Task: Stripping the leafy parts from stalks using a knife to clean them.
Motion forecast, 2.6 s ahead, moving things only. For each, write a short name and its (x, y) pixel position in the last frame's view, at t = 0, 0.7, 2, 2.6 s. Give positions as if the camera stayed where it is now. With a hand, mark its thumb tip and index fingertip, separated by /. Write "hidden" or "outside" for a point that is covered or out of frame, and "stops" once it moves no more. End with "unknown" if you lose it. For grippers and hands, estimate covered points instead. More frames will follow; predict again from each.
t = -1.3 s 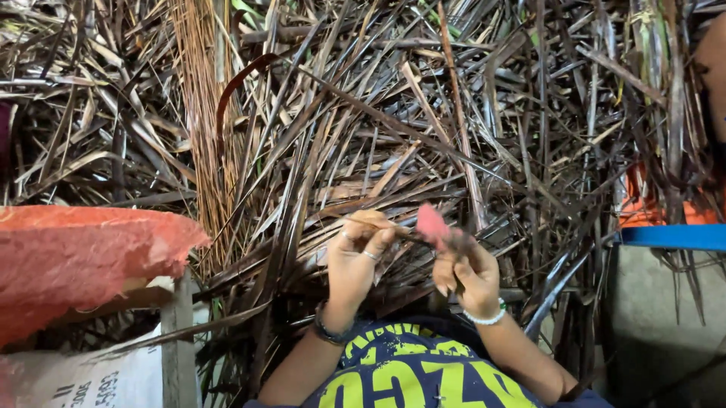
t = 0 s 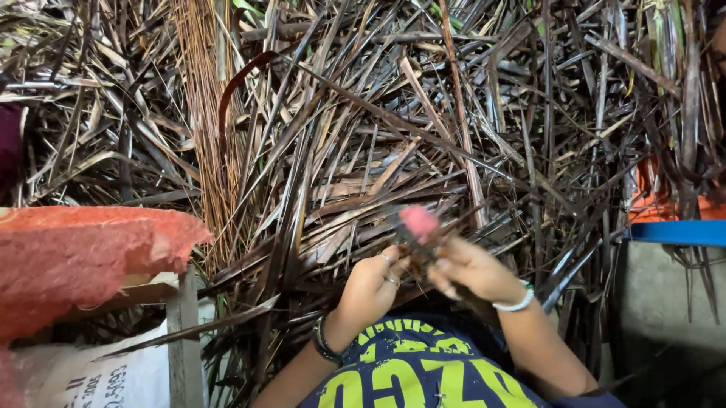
knife with pink-wrapped blade: (427, 244) (459, 223) (481, 214) (517, 206)
thin brown palm leaf stalk: (406, 254) (400, 257) (403, 266) (397, 265)
left hand: (411, 258)/(415, 259) (394, 265)/(407, 275) (395, 276)/(401, 292) (391, 276)/(396, 292)
right hand: (442, 259)/(432, 246) (438, 254)/(424, 231) (487, 220)/(489, 233) (521, 191)/(502, 190)

